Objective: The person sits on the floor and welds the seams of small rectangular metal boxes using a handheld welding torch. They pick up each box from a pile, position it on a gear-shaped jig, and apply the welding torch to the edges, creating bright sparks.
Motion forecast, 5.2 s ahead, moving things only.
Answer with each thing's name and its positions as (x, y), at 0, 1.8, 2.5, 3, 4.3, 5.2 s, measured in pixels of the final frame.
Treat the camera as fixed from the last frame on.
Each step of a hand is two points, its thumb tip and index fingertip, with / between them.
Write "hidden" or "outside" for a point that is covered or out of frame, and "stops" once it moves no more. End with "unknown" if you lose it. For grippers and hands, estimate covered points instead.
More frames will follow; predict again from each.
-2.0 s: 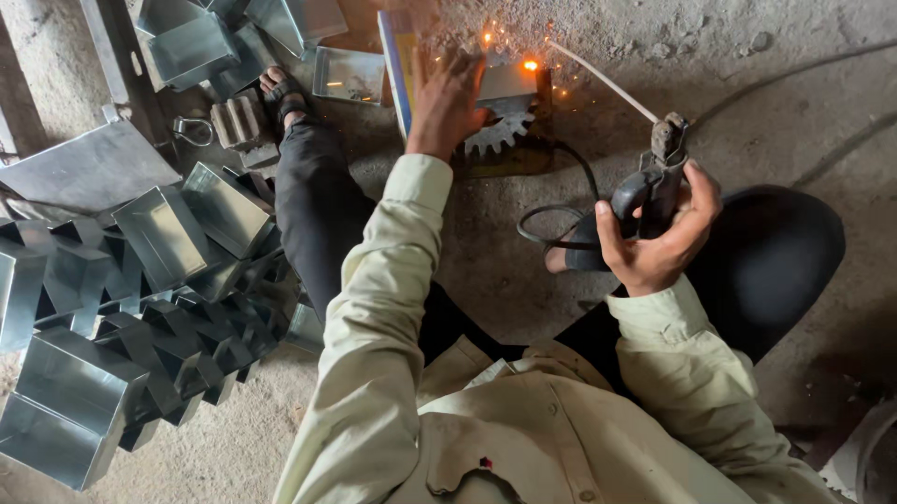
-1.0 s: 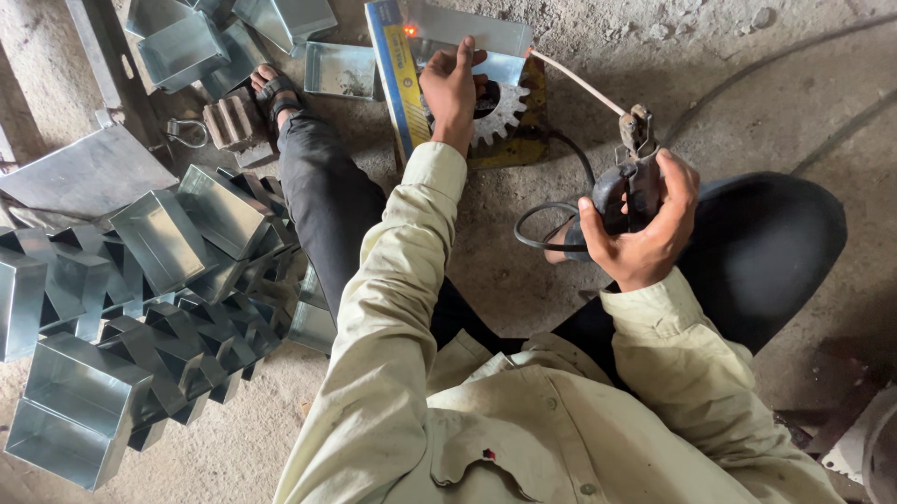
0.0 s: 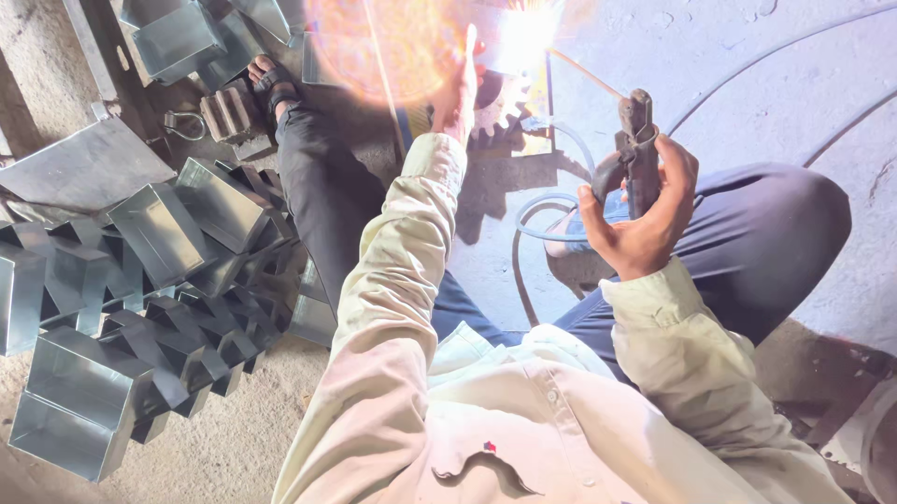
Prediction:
welding torch (electrode holder with rod): (635, 157) (686, 161) (597, 161) (605, 164) (650, 149) (611, 152)
small rectangular metal box: hidden hidden (329, 279) (321, 285) (440, 46) (468, 65)
left hand: (470, 41)/(474, 46) outside (364, 317)/(352, 309) (365, 265)/(359, 268) (421, 53)/(416, 57) (440, 32)/(442, 35)
right hand: (586, 188)/(663, 142) (630, 189)/(727, 145) (569, 184)/(624, 142) (569, 188)/(635, 140) (603, 172)/(688, 129) (564, 177)/(638, 131)

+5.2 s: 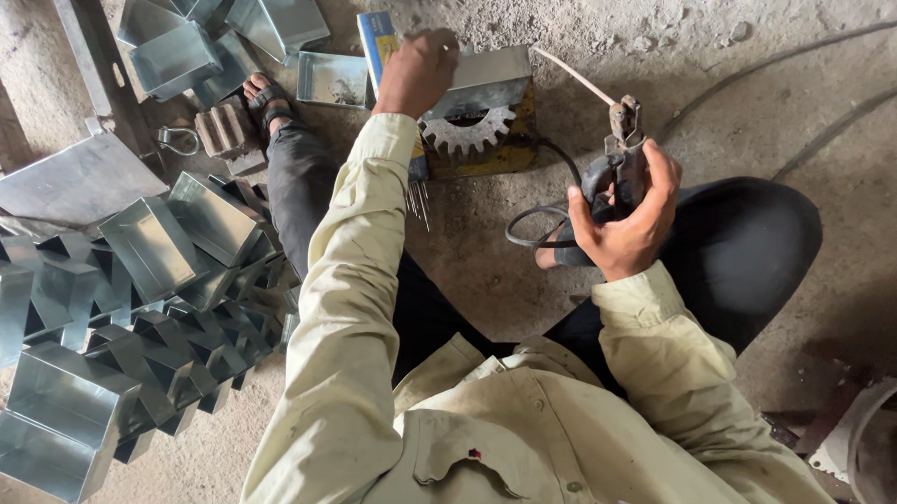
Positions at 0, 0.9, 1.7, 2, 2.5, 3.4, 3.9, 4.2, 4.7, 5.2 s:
welding torch (electrode holder with rod): (622, 165) (620, 160) (631, 157) (633, 155) (625, 164) (605, 167) (607, 163) (623, 160) (645, 165) (643, 169)
small rectangular metal box: (478, 80) (471, 80) (471, 80) (486, 72) (453, 38) (462, 46) (465, 49) (467, 50) (463, 82) (466, 84)
left hand: (450, 48)/(452, 50) (425, 16)/(420, 10) unknown
right hand: (575, 189)/(650, 146) (573, 186)/(647, 141) (582, 186)/(659, 148) (580, 184)/(664, 142) (577, 192)/(659, 148) (558, 194)/(626, 149) (560, 194)/(630, 147) (571, 191)/(649, 148) (588, 192)/(673, 155) (587, 195)/(671, 157)

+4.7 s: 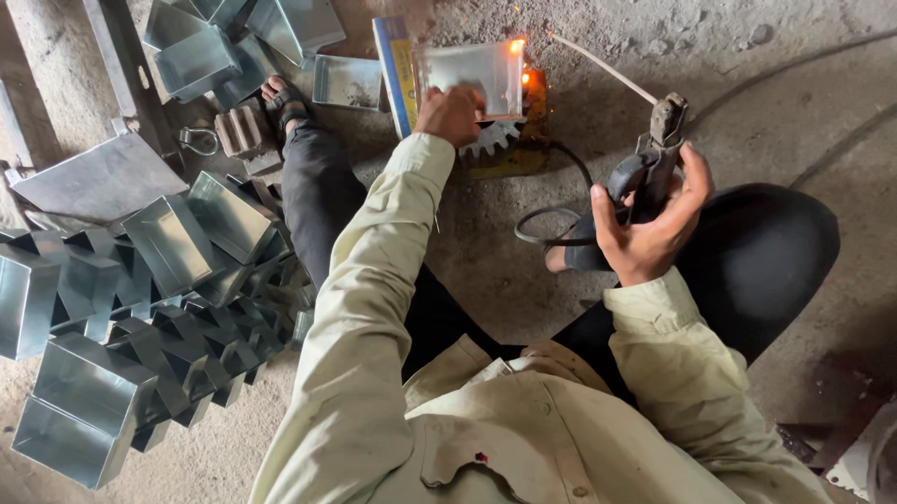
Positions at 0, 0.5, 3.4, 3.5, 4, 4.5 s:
welding torch (electrode holder with rod): (655, 162) (653, 166) (657, 162) (656, 162) (657, 166) (633, 172)
small rectangular metal box: (474, 80) (476, 81) (484, 87) (484, 87) (480, 47) (486, 50)
left hand: (476, 110)/(484, 105) (489, 109)/(501, 103) (416, 9)/(405, 6) (442, 19)/(430, 15) (498, 43)/(474, 39) (476, 44)/(480, 53)
right hand: (596, 189)/(683, 152) (596, 192)/(681, 153) (602, 189)/(689, 149) (600, 190)/(687, 154) (600, 193)/(686, 156) (588, 199)/(662, 154)

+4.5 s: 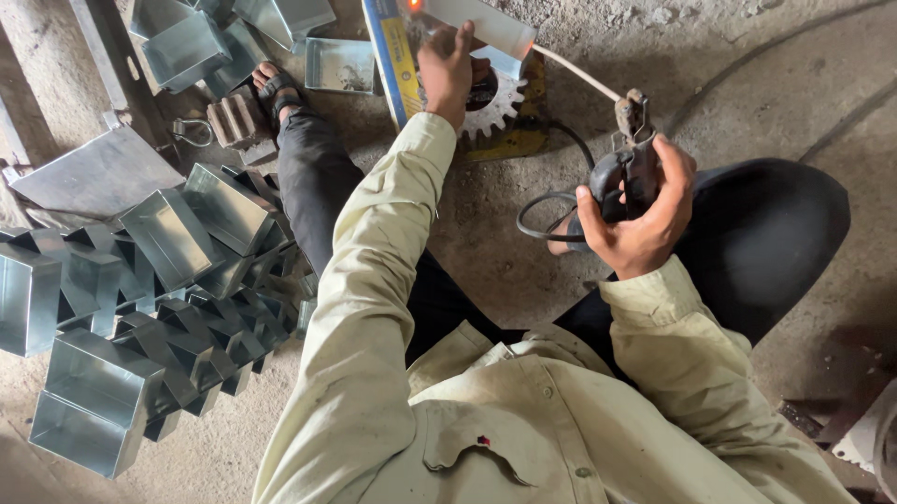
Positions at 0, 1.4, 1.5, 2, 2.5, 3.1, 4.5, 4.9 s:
welding torch (electrode holder with rod): (631, 160) (645, 148) (650, 150) (664, 161) (638, 158) (609, 153) (655, 132) (631, 131)
small rectangular metal box: hidden hidden hidden hidden hidden (328, 283) (463, 48) (480, 49)
left hand: (466, 26)/(471, 35) (462, 20)/(473, 25) (460, 21)/(471, 33) outside (279, 220)/(282, 213) (356, 289)/(339, 285) (455, 60)/(442, 18) (471, 69)/(472, 18)
right hand: (584, 188)/(661, 140) (590, 183)/(674, 139) (597, 180)/(685, 137) (607, 184)/(698, 141) (592, 189)/(668, 137) (569, 187)/(642, 130) (602, 164)/(692, 111) (578, 165)/(663, 111)

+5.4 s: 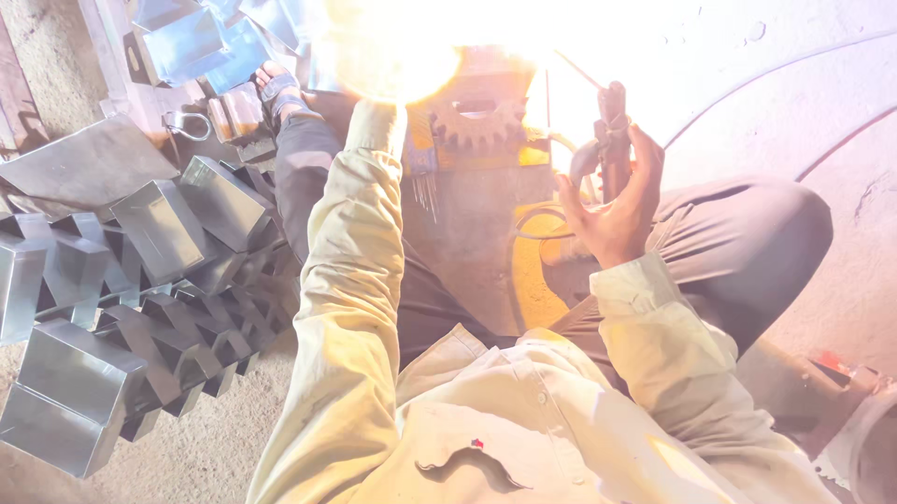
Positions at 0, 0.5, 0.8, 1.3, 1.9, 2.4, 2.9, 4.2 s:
small rectangular metal box: (474, 64) (474, 64) (474, 64) (474, 64) (490, 66) (468, 35) (481, 38) hidden
left hand: (424, 20)/outside outside outside (393, 6)/outside (494, 69)/(478, 21) (460, 20)/(448, 16) (471, 25)/(464, 33) (474, 28)/(474, 36)
right hand: (562, 176)/(635, 129) (563, 176)/(637, 129) (564, 176)/(635, 129) (564, 176)/(636, 129) (573, 174)/(655, 132) (572, 179)/(653, 133) (568, 190)/(638, 145) (572, 189)/(640, 145)

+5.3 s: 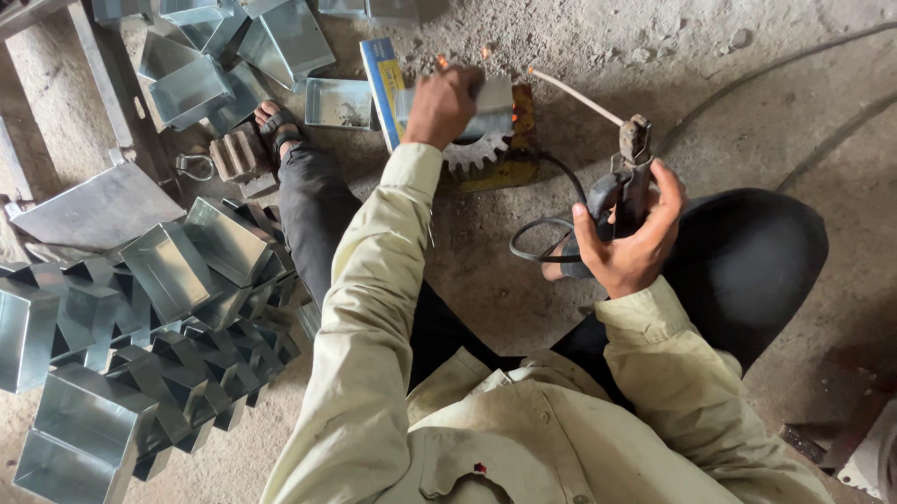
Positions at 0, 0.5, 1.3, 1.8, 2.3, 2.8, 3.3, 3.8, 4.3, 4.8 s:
welding torch (electrode holder with rod): (628, 182) (606, 193) (606, 189) (619, 182) (623, 191) (600, 200) (598, 194) (597, 190) (599, 185) (629, 176)
small rectangular metal box: (469, 105) (480, 114) (467, 111) (467, 111) (462, 75) (471, 72) stops
left hand: (466, 81)/(477, 83) (475, 91)/(489, 81) (401, 43)/(396, 30) (431, 61)/(420, 45) (465, 60)/(454, 58) (465, 64)/(462, 75) (465, 66)/(468, 82) (462, 70)/(471, 75) (466, 67)/(474, 76) (460, 66)/(466, 81)
right hand: (579, 209)/(655, 164) (563, 215)/(629, 169) (564, 217)/(625, 170) (573, 210)/(645, 168) (570, 213)/(651, 173) (557, 220)/(623, 178) (556, 219)/(618, 175) (557, 215)/(617, 168) (556, 213)/(619, 163) (575, 201)/(649, 164)

